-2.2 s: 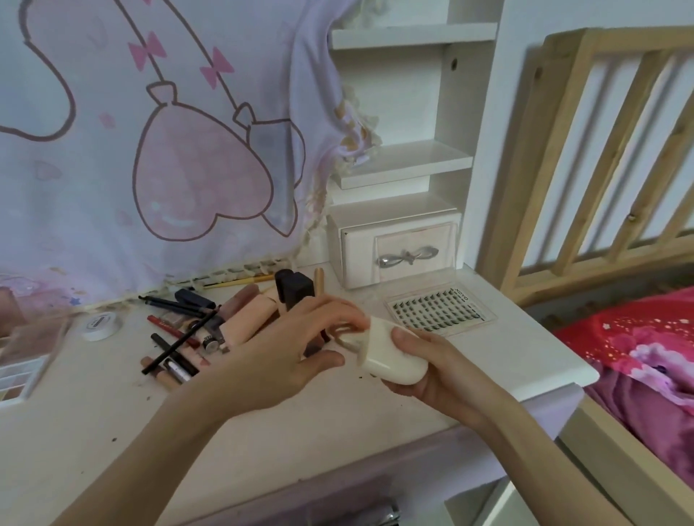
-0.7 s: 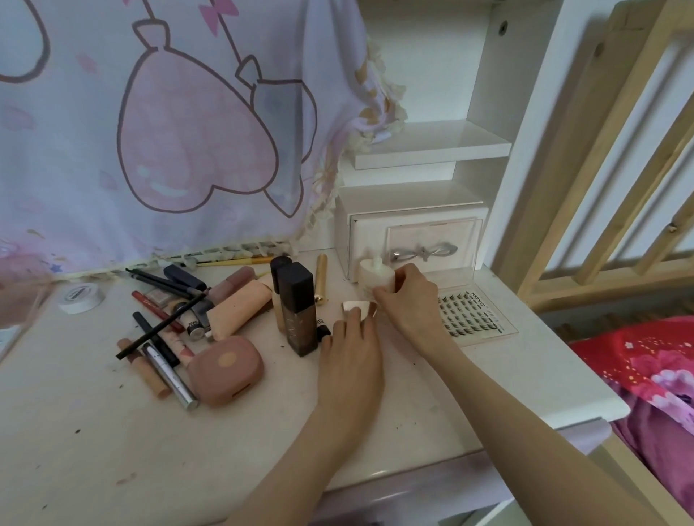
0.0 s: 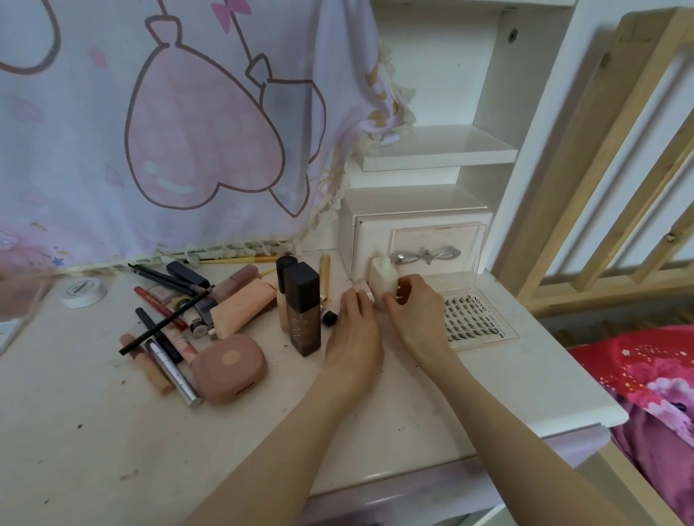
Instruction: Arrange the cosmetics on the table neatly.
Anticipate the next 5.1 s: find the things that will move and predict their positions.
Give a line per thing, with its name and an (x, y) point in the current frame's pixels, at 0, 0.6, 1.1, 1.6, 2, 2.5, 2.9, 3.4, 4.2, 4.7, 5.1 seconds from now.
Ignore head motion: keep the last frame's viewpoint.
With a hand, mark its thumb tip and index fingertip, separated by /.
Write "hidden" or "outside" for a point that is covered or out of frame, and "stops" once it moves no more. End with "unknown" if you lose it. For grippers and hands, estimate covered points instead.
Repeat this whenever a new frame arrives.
round pink powder compact: (229, 368) (229, 368) (229, 368) (225, 358) (212, 349) (49, 402) (2, 420) outside outside outside outside
left hand: (366, 329)/(360, 282) (372, 353)/(375, 332) (137, 384)/(155, 366) (85, 382)/(89, 347) (83, 384)/(85, 350) (57, 442)/(48, 332) (8, 465)/(22, 346) outside/(8, 366) outside outside outside
right hand: (387, 290)/(396, 283) (396, 320)/(403, 300) (222, 354)/(221, 327) (188, 350)/(225, 325) (163, 340)/(194, 318) (43, 360)/(18, 394) outside outside outside outside outside

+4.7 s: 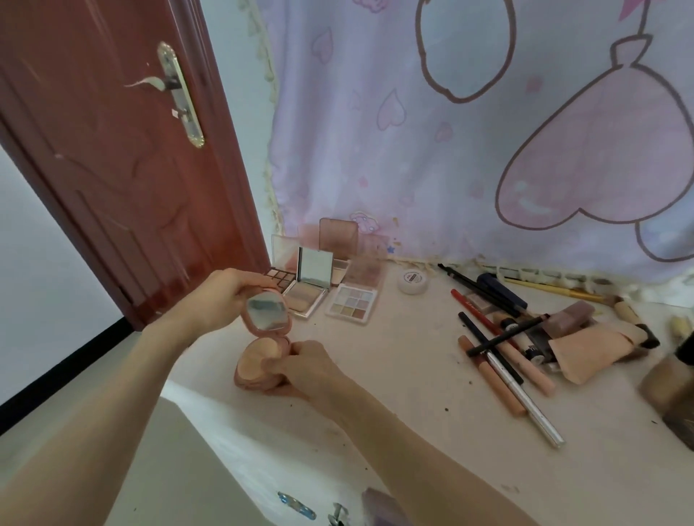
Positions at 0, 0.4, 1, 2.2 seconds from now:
round pink powder compact: (262, 356) (228, 325) (238, 309) (237, 308)
left hand: (257, 290)/(276, 289) (229, 270)/(255, 272) (231, 255)/(238, 240) (280, 343)/(289, 322)
right hand: (260, 367)/(268, 358) (249, 334)/(258, 323) (232, 325)/(264, 313) (332, 360)/(330, 344)

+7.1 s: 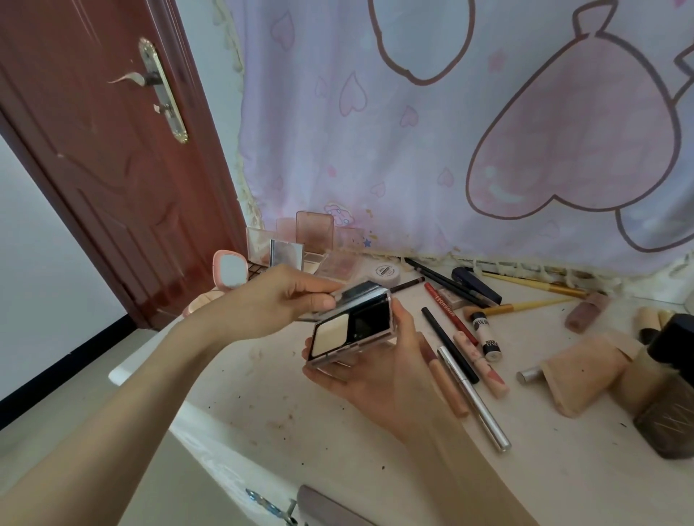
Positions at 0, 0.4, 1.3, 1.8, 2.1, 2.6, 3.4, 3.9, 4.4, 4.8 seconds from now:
rectangular silver compact with black interior: (351, 328) (279, 341) (249, 323) (256, 327) (239, 328) stops
small clear square compact: hidden hidden hidden hidden hidden hidden (444, 291) (370, 312) (356, 332) (356, 332)
left hand: (336, 298)/(360, 286) (276, 291)/(293, 286) (267, 278)/(279, 276) (272, 284)/(281, 266) (273, 297)/(278, 264) (370, 350)/(387, 324) (378, 347)/(393, 321) (342, 319)/(348, 299) (371, 351)/(366, 301) (367, 340)/(356, 303)
right hand: (375, 296)/(322, 319) (320, 324)/(293, 333) (273, 344)/(295, 313) (271, 349)/(295, 312) (284, 355)/(299, 321) (426, 300)/(413, 288) (450, 299)/(449, 300) (372, 294)/(364, 303) (361, 315)/(346, 337) (368, 316)/(362, 337)

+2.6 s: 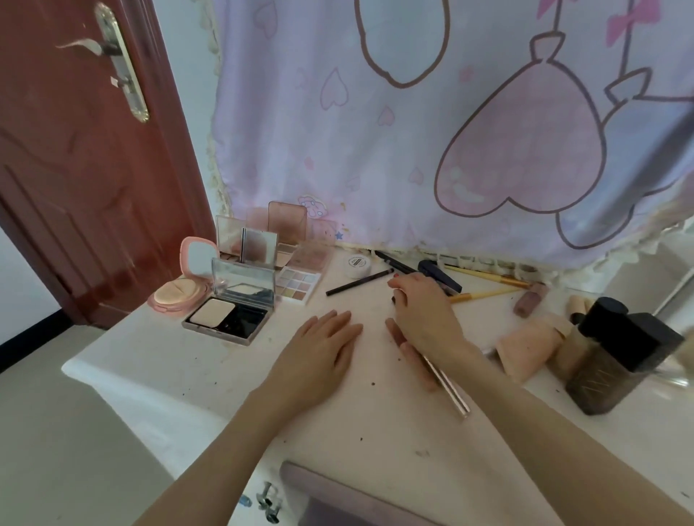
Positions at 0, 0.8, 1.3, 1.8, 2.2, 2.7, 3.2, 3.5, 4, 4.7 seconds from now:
small clear square compact: hidden (414, 281) (353, 297) (340, 315) (340, 314) (318, 322) (296, 331) (286, 325) (286, 318) (284, 318)
left hand: (349, 334)/(363, 310) (356, 331)/(369, 307) (322, 305)/(327, 287) (351, 334)/(347, 287) (347, 323)/(338, 288) (294, 316)/(298, 298) (292, 297)/(306, 288) (302, 337)/(273, 302) (280, 353)/(280, 340) (286, 349)/(288, 348)
right hand: (400, 288)/(387, 278) (419, 288)/(418, 290) (352, 281)/(344, 290) (344, 299)/(328, 321) (348, 302)/(344, 320) (326, 334)/(333, 302) (319, 304)/(310, 311) (311, 296)/(306, 312) (313, 289)/(308, 299) (349, 269)/(359, 255)

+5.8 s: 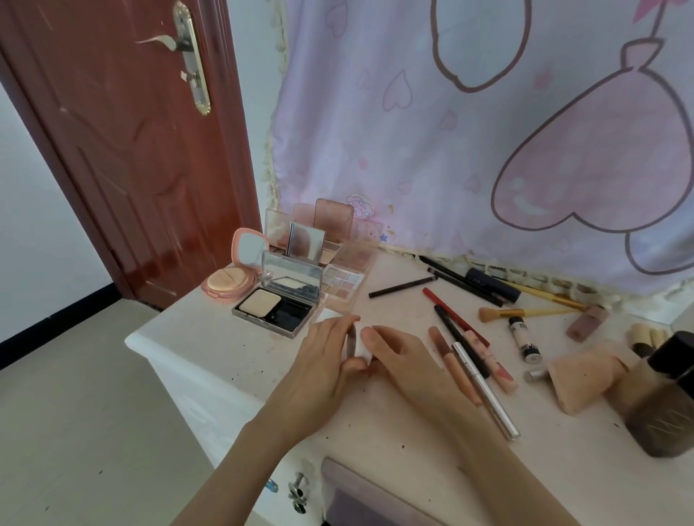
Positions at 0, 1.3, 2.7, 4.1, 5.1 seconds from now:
small white concealer jar: (363, 344) (358, 338) (313, 340) stops
round white lid with black lettering: (351, 342) (315, 344) (271, 345) stops
tan concealer stick: (454, 365) (454, 365) (454, 365) (464, 333) (479, 358)
black eyeliner pen: (461, 341) (461, 341) (461, 341) (458, 319) (475, 341)
red lip pencil: (455, 317) (455, 317) (455, 317) (461, 304) (471, 316)
long black makeup brush: (460, 278) (460, 278) (460, 278) (460, 278) (451, 295)
slim black eyebrow pencil: (464, 286) (464, 286) (464, 286) (464, 286) (459, 304)
thin yellow makeup brush: (544, 294) (544, 294) (544, 294) (544, 294) (569, 315)
yellow fluffy makeup brush: (525, 312) (525, 312) (525, 312) (525, 312) (563, 327)
left hand: (367, 354)/(367, 318) (339, 362)/(318, 323) (274, 351)/(245, 320) (447, 293)/(445, 266) (457, 304)/(458, 286)
right hand: (358, 328)/(346, 339) (354, 341)/(356, 318) (328, 346)/(328, 312) (473, 302)/(497, 274) (483, 281)/(507, 280)

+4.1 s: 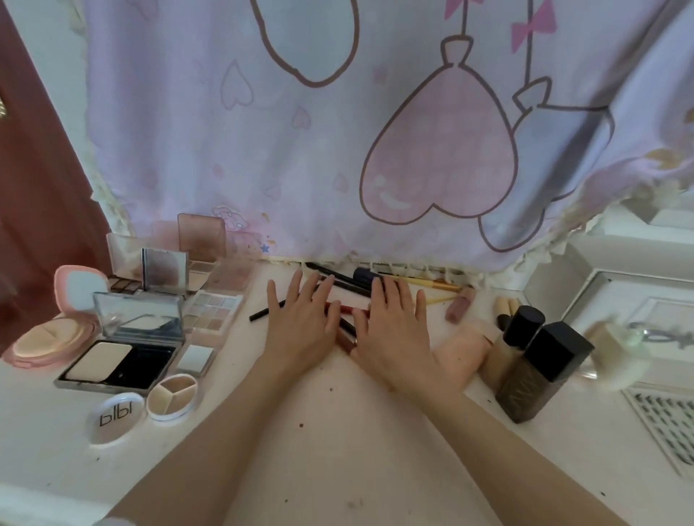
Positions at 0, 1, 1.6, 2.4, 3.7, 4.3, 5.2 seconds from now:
square glass foundation bottle: (527, 390) (527, 390) (527, 390) (527, 390) (532, 402) (614, 427) (663, 390)
square black bottle cap: (558, 350) (558, 350) (558, 350) (558, 350) (578, 360) (656, 349) (619, 412)
thin black makeup pencil: (271, 310) (277, 304) (273, 311) (273, 342) (283, 348) stops
silver makeup pen: (384, 385) (384, 385) (384, 385) (393, 407) (484, 453) stops
tan concealer stick: (346, 343) (357, 371) (357, 371) (378, 414) (452, 446) stops
black eyeliner pen: (346, 325) (366, 344) (366, 342) (366, 367) (337, 359) stops
red lip pencil: (346, 309) (360, 319) (354, 323) (364, 356) (343, 351) stops
pink patterned cosmetic stick: (388, 360) (388, 360) (412, 384) (439, 430) (474, 435) stops
navy rectangular lipstick: (367, 277) (372, 293) (368, 300) (375, 329) stops
long black makeup brush: (340, 277) (338, 302) (331, 309) (328, 336) (315, 337) stops
slim black eyebrow pencil: (346, 286) (347, 309) (345, 316) (351, 342) (326, 341) stops
thin yellow makeup brush: (425, 283) (446, 299) (437, 301) (442, 314) hidden (457, 332) (457, 332)
yellow fluffy makeup brush: (439, 300) (443, 309) (434, 313) (442, 330) hidden hidden (441, 351)
peach squeeze tube: (464, 351) (464, 351) (469, 345) (468, 357) (518, 397) stops
left hand: (333, 299)/(330, 270) (345, 308)/(346, 288) (342, 314)/(342, 290) (347, 345)/(348, 318) (577, 356)/(597, 327) (657, 343)/(629, 360) (611, 394)/(590, 369)
right hand: (358, 305)/(378, 271) (368, 279)/(393, 273) (356, 295)/(367, 293) (367, 327)/(365, 314) (531, 394)/(553, 405) (605, 406)/(633, 431) (671, 374)/(688, 383)

